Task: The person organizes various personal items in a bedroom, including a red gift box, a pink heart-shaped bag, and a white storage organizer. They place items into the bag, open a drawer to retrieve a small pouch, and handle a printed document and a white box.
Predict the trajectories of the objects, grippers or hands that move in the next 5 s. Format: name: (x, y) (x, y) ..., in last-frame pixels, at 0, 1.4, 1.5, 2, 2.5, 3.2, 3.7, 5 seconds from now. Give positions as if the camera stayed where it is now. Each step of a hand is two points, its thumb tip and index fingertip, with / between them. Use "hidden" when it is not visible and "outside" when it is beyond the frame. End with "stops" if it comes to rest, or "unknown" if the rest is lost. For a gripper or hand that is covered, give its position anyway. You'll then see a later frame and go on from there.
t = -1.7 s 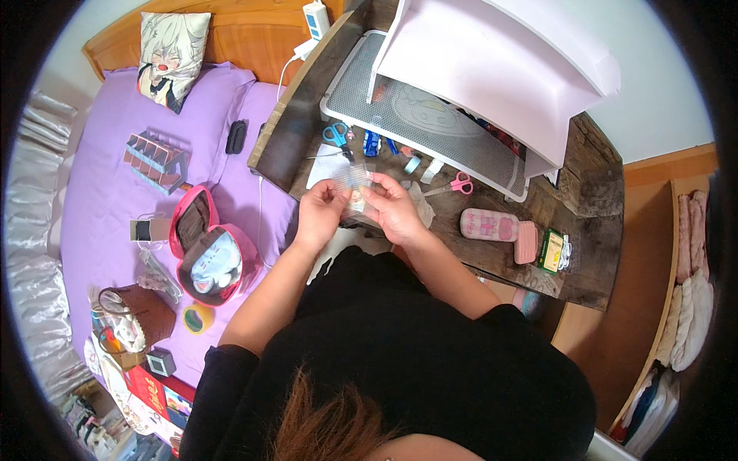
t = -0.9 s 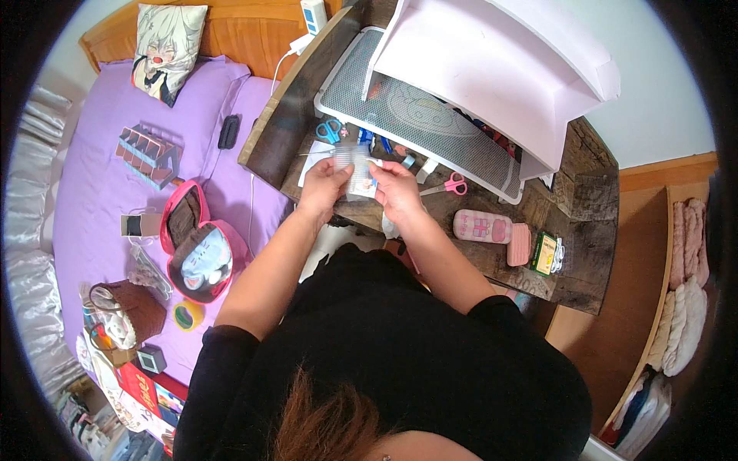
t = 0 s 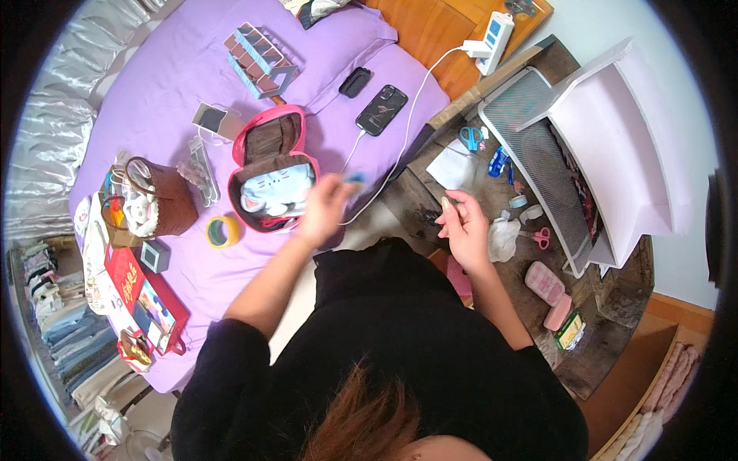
folded white printed paper: (451, 166) (451, 166) (451, 166) (451, 166) (451, 166) (455, 161) (457, 154) (419, 187)
translucent plastic sticker sheet: hidden (494, 182) (494, 189) (494, 242) (511, 253) (492, 240) (497, 242) (488, 205)
left hand: (349, 188)/(351, 189) (393, 191)/(393, 194) (431, 198)/(430, 201) (487, 244)/(482, 256) (452, 202)/(453, 177) (445, 189)/(449, 177) (434, 168)/(443, 159) (409, 199)/(408, 188)
right hand: (446, 204)/(446, 195) (497, 188)/(497, 192) (497, 195)/(497, 200) (510, 224)/(497, 199) (532, 234)/(520, 214) (511, 211)/(491, 200) (514, 217)/(495, 208) (497, 205)/(525, 188)

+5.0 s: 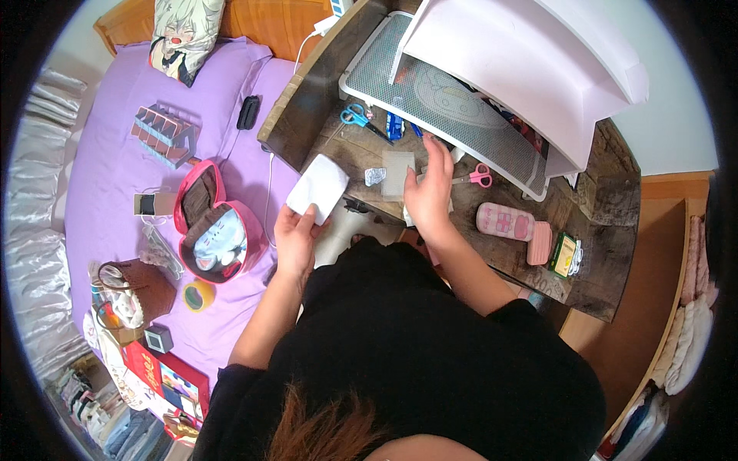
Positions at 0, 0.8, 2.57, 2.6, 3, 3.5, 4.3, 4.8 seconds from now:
folded white printed paper: (317, 189) (359, 210) (291, 232) (291, 232) (294, 231) (297, 229) (296, 231) (285, 261)
left hand: (313, 205)/(311, 194) (333, 220)/(341, 222) (290, 227)/(310, 223) (290, 226)/(310, 222) (306, 230)/(312, 215) (315, 232)/(318, 219) (245, 263)/(255, 258) (251, 244)/(269, 231)
right hand: (409, 169)/(429, 138) (369, 218)/(352, 165) (320, 227)/(294, 214) (320, 228)/(294, 215) (330, 220)/(301, 211) (330, 218)/(303, 208) (338, 150)/(335, 159) (301, 176)/(304, 177)

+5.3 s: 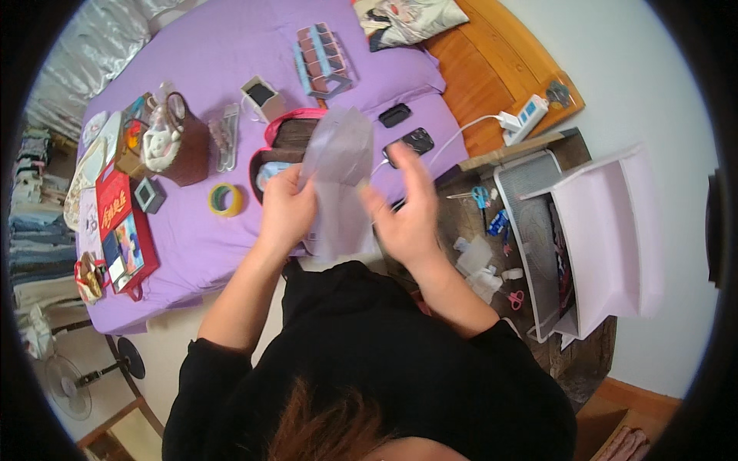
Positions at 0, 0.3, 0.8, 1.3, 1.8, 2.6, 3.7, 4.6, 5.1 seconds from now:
folded white printed paper: (340, 182) (291, 193) (235, 180) (240, 180) (248, 188) (250, 185) stops
left hand: (332, 179)/(335, 179) (254, 178)/(268, 182) (194, 216)/(207, 216) (202, 228)/(214, 222) (221, 247)/(232, 243) (226, 247)/(234, 247) stops
right hand: (367, 191)/(397, 151) (326, 185)/(319, 177) (300, 144)/(293, 145) (284, 123)/(284, 140) (267, 110)/(280, 128) (268, 103)/(286, 126) (273, 116)/(292, 127) (274, 107)/(296, 116) (268, 109)/(288, 114)

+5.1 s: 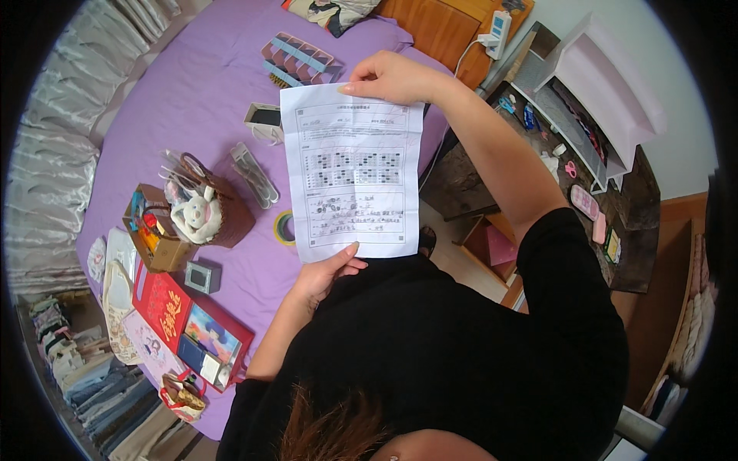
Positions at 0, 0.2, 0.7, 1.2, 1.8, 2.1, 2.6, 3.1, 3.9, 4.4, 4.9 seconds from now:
folded white printed paper: (353, 172) (352, 172) (317, 199) (358, 213) (339, 217) (363, 190) (490, 184) (555, 216) (536, 196) (546, 193) (542, 186)
translucent plastic sticker sheet: (530, 149) (530, 149) (530, 149) (530, 149) (530, 149) (530, 149) (530, 149) (530, 149) (528, 155) (529, 145) (535, 165)
left hand: (354, 246)/(356, 243) (354, 246)/(355, 241) (301, 219)/(309, 195) (320, 212)/(329, 208) (323, 211)/(336, 200) (352, 192)/(362, 185) (470, 164)/(470, 173) (497, 140)/(496, 136) (520, 162)/(524, 143) (514, 146)/(508, 141) (528, 177)/(526, 183)
right hand: (346, 93)/(359, 95) (345, 93)/(359, 96) (331, 200)/(323, 185) (372, 187)/(365, 180) (351, 226)/(340, 209) (363, 222)/(359, 190) (496, 178)/(489, 173) (562, 209)/(557, 207) (542, 190)/(534, 187) (555, 187)/(543, 181) (549, 179)/(542, 174)

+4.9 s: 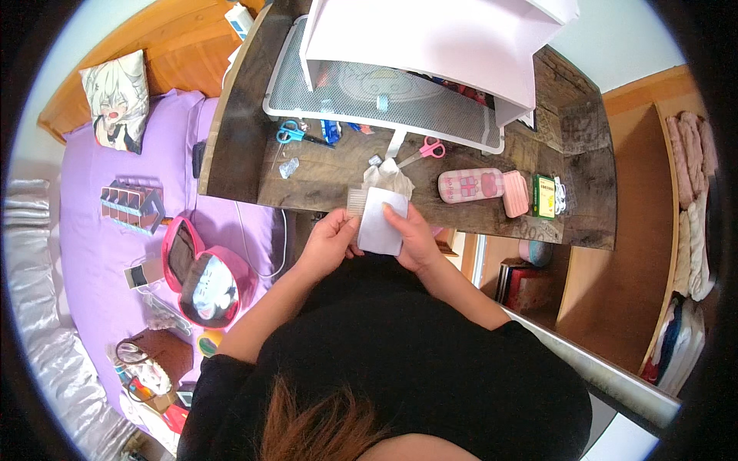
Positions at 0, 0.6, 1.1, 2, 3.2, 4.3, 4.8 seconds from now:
folded white printed paper: (382, 221) (427, 276) (426, 336) (453, 311) (419, 383) (441, 343) (454, 342)
translucent plastic sticker sheet: (356, 204) (332, 221) (330, 225) (314, 281) (330, 255) (329, 298) (336, 297)
dark wooden desk drawer: hidden (314, 216) (310, 221) (318, 252) stops
left hand: (357, 221)/(359, 227) (325, 226)/(324, 224) (319, 228)/(318, 224) (309, 287)/(306, 287) (334, 271)/(332, 271) (325, 312)/(323, 310) (333, 309)/(328, 313)
right hand: (387, 209)/(380, 199) (429, 265)/(442, 244) (429, 329)/(438, 316) (456, 302)/(458, 289) (427, 378)/(427, 371) (447, 337)/(446, 327) (459, 337)/(459, 327)

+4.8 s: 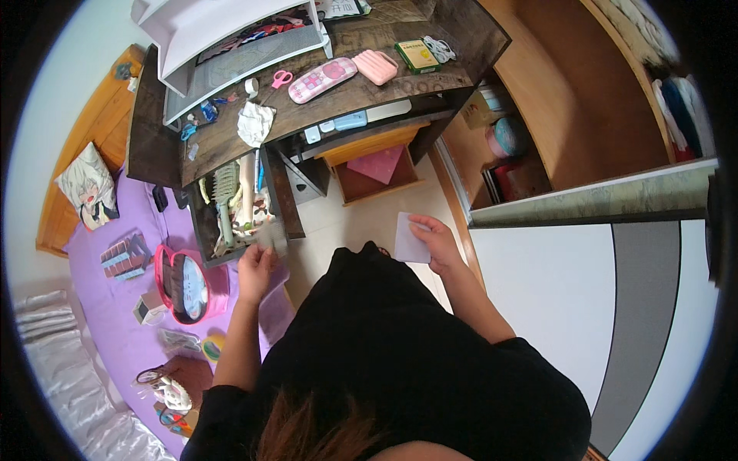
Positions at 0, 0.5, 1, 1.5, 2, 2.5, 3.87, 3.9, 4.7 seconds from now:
folded white printed paper: (413, 237) (429, 226) (420, 209) (405, 198) (354, 171) (307, 152) (293, 128) (293, 129) (272, 110)
translucent plastic sticker sheet: (271, 239) (263, 247) (249, 244) (240, 203) (234, 167) (232, 161) (237, 140) stops
dark wooden desk drawer: (234, 205) (234, 205) (233, 206) (231, 187) (233, 183) (234, 178) hidden hidden hidden
white tape roll: (251, 88) (251, 88) (251, 88) (251, 88) (251, 88) (251, 88) (256, 87) (257, 88) (256, 115)
left hand: (270, 250)/(270, 257) (266, 258)/(266, 262) (246, 249)/(248, 245) (236, 210)/(238, 206) (229, 176)/(231, 169) (225, 163)/(227, 160) (266, 89)/(255, 92) (267, 89)/(255, 91) (259, 118)/(267, 120)
right hand: (412, 227)/(410, 219) (428, 216)/(433, 199) (421, 197)/(417, 193) (407, 179)/(400, 182) (352, 151)/(347, 155) (302, 142)/(306, 135) (290, 122)/(303, 106) (290, 122)/(303, 105) (267, 110)/(265, 106)

